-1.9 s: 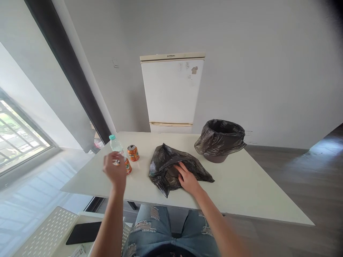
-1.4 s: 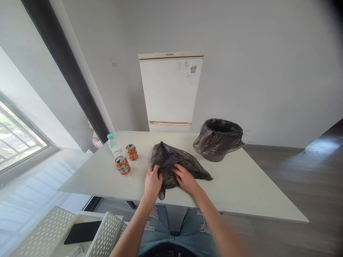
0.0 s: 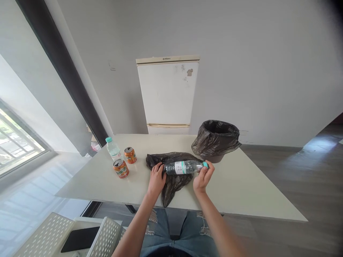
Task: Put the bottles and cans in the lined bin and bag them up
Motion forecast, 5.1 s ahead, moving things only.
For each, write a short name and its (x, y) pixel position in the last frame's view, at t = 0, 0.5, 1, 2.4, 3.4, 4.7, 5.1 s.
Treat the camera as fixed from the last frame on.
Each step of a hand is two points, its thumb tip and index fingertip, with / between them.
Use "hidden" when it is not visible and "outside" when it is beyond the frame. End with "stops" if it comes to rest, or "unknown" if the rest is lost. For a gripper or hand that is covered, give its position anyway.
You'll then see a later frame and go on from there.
loose black plastic bag: (173, 176) (173, 174) (173, 174) (173, 174) (167, 180) (168, 200) (181, 197)
clear water bottle with teal cap: (184, 168) (181, 181) (162, 167) (101, 164) stops
left hand: (163, 173)/(165, 165) (169, 174)/(174, 171) (164, 173)/(158, 161) unknown
right hand: (205, 168)/(205, 161) (198, 165)/(194, 161) (189, 167)/(185, 164) (185, 167)/(184, 168) (185, 170)/(184, 170) (189, 165)/(187, 167) (216, 164)/(214, 164)

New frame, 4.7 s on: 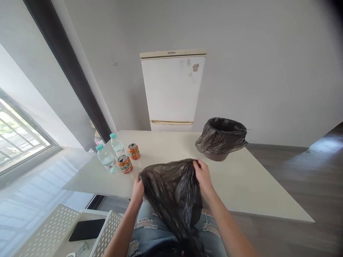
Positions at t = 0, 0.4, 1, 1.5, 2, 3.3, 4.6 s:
loose black plastic bag: (174, 196) (187, 194) (160, 197) (182, 202) (179, 202) (176, 190) (197, 172)
left hand: (147, 176)/(148, 174) (146, 167)/(144, 165) (185, 191)/(189, 175) (182, 187)/(184, 183) (198, 228)/(196, 227) (181, 168)/(179, 156) (172, 167)/(175, 164)
right hand: (194, 161)/(192, 164) (221, 161)/(220, 162) (184, 187)/(183, 191) (216, 168)/(215, 171) (213, 210)/(220, 215) (188, 153)/(188, 157) (222, 167)/(228, 162)

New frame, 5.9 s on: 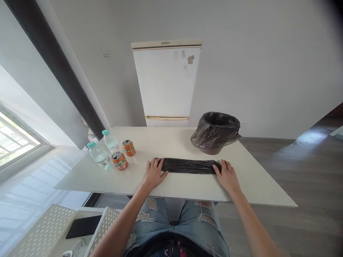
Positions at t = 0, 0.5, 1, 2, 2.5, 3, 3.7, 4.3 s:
loose black plastic bag: (190, 166) (195, 166) (189, 166) (170, 167) (175, 167) (173, 168) (171, 168) (170, 169)
left hand: (167, 170)/(164, 159) (166, 172)/(164, 167) (167, 172)/(168, 166) (158, 171)/(164, 166) (175, 169)/(178, 160) (172, 170)/(173, 161) (160, 169)/(161, 160) (154, 169)/(158, 166)
right hand: (214, 167)/(219, 161) (227, 165)/(224, 163) (205, 158)/(209, 150) (177, 170)/(174, 161) (181, 167)/(178, 155) (176, 170)/(174, 159) (183, 163)/(180, 159) (181, 170)/(179, 164)

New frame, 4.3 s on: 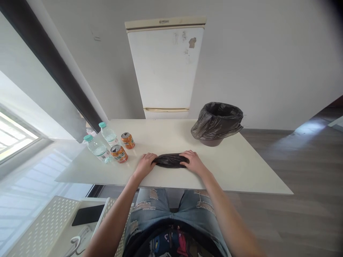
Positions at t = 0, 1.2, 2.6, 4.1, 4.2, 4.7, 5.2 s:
loose black plastic bag: (170, 161) (175, 160) (168, 161) (176, 157) (180, 160) (184, 154) (174, 159)
left hand: (154, 161)/(158, 158) (174, 163)/(177, 157) (158, 162)/(163, 160) (167, 168)/(168, 165) (171, 168)/(172, 165) (176, 166)/(176, 163) (174, 165)/(174, 159)
right hand: (181, 162)/(179, 156) (186, 163)/(179, 159) (176, 161)/(172, 153) (185, 152)/(185, 152) (186, 151)/(187, 153) (187, 150)/(186, 148) (181, 162)/(172, 154)

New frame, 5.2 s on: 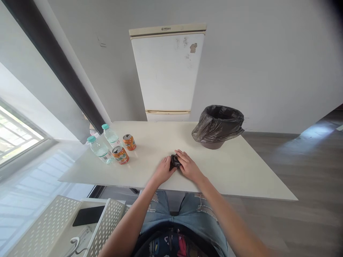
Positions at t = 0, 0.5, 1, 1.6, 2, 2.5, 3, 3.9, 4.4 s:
loose black plastic bag: (175, 161) (186, 156) (185, 159) (181, 163) (171, 167) (174, 167) (172, 169) (174, 167) (219, 166)
left hand: (174, 167)/(174, 162) (173, 167)/(176, 159) (180, 172)/(186, 165) (177, 171)/(181, 170) (173, 171)/(175, 164) (170, 173)/(173, 171) (169, 171)/(173, 170) (167, 169)/(171, 168) (167, 170)/(170, 170)
right hand: (181, 164)/(172, 156) (194, 152)/(194, 150) (187, 153)/(184, 150) (183, 154)/(177, 151) (173, 163)/(168, 156) (173, 170)/(171, 155) (171, 173)/(168, 161) (176, 173)/(171, 163) (221, 174)/(215, 162)

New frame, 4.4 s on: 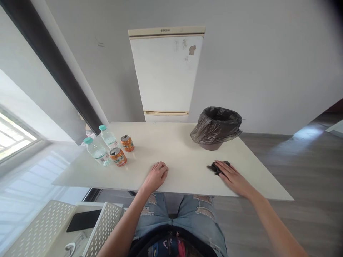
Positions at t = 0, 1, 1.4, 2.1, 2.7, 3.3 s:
loose black plastic bag: (218, 168) (236, 174) stops
small bin with black liner: (216, 128) (216, 128) (212, 128) (162, 142) (165, 142) (165, 142)
left hand: (166, 172)/(168, 172) (167, 172)/(169, 172) (167, 172)/(169, 172) (155, 169)/(154, 177) (145, 172)/(144, 179) (121, 155)/(113, 149)
right hand: (219, 175)/(214, 164) (223, 128)/(227, 114) (210, 128)/(210, 124) (165, 145)/(160, 139) (198, 156)/(199, 160) (196, 155)/(198, 158)

